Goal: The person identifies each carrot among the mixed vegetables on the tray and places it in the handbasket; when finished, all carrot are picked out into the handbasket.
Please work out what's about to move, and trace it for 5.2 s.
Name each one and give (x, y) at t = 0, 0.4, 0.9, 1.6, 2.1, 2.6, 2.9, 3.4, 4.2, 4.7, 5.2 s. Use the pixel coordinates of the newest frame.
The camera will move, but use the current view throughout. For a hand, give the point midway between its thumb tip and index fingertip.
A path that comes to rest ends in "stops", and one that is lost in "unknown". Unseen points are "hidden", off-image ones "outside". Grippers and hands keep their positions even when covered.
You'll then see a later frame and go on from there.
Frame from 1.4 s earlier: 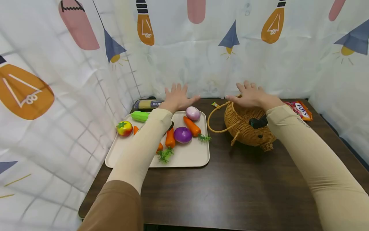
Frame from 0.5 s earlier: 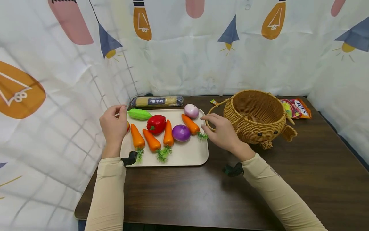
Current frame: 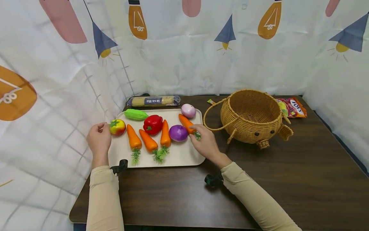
orange toy carrot: (186, 123) (186, 123) (186, 122) (187, 124) (187, 123) (188, 121) (186, 117) (190, 110) (213, 99) (238, 93) (257, 89)
left hand: (97, 123) (101, 134) (96, 137) stops
right hand: (184, 132) (183, 129) (183, 125) (183, 127) (184, 126) (185, 123) (185, 121) (191, 114) (217, 102) (244, 94) (264, 92)

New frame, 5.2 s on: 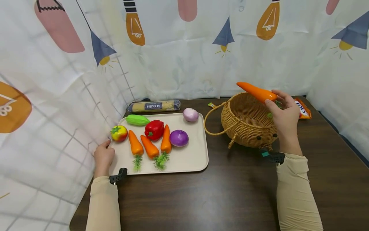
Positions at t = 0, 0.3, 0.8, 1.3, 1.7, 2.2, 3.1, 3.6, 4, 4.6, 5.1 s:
orange toy carrot: (258, 92) (261, 94) (267, 97) (263, 100) (239, 117) stops
right hand: (266, 95) (269, 96) (275, 97) (269, 100) (266, 100) (247, 102) (212, 115) (194, 127) (180, 139) (166, 147) (164, 144)

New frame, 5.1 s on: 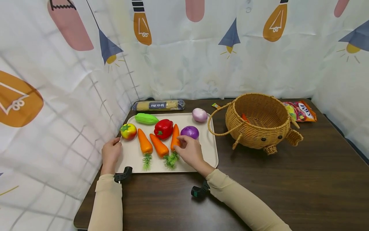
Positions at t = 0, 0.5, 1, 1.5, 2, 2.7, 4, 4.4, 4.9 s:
orange toy carrot: (175, 139) (176, 137) (176, 136) (179, 135) (180, 126) (198, 110) (258, 98) (269, 102) (262, 108)
right hand: (169, 143) (166, 141) (168, 141) (172, 138) (178, 131) (199, 113) (265, 98) (276, 101) (267, 105)

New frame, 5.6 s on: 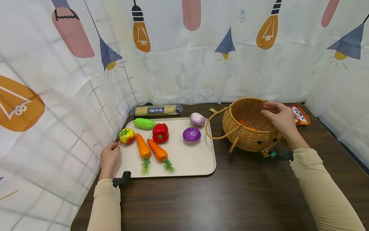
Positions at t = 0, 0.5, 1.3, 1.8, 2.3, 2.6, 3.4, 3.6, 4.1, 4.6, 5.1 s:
orange toy carrot: (158, 150) (158, 150) (158, 150) (158, 150) (158, 150) (158, 150) (156, 149) (156, 150) (158, 149) (163, 147) (165, 141)
right hand: (260, 107) (252, 107) (206, 120) (182, 140) (169, 146) (164, 148) (150, 152) (149, 154) (155, 154) (161, 149) (165, 141)

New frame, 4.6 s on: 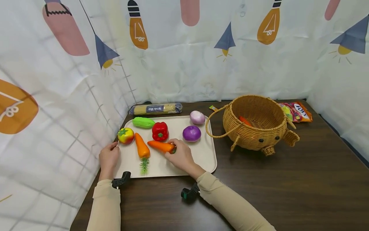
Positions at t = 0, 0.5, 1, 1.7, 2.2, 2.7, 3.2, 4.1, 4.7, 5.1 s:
orange toy carrot: (162, 147) (164, 140) (172, 130) (193, 114) (207, 107) (222, 102) (239, 101) (257, 100) (261, 105) (250, 123)
right hand: (161, 149) (164, 140) (176, 129) (197, 114) (213, 107) (229, 103) (246, 102) (263, 101) (266, 102) (261, 103)

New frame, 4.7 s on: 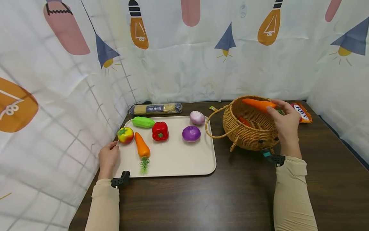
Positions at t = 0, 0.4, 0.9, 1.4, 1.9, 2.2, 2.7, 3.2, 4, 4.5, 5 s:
orange toy carrot: (260, 105) (248, 124) stops
right hand: (266, 103) (261, 104) (248, 103) (221, 111) (194, 126) (178, 140) (160, 152) (145, 154) (135, 152) (134, 151) (138, 150)

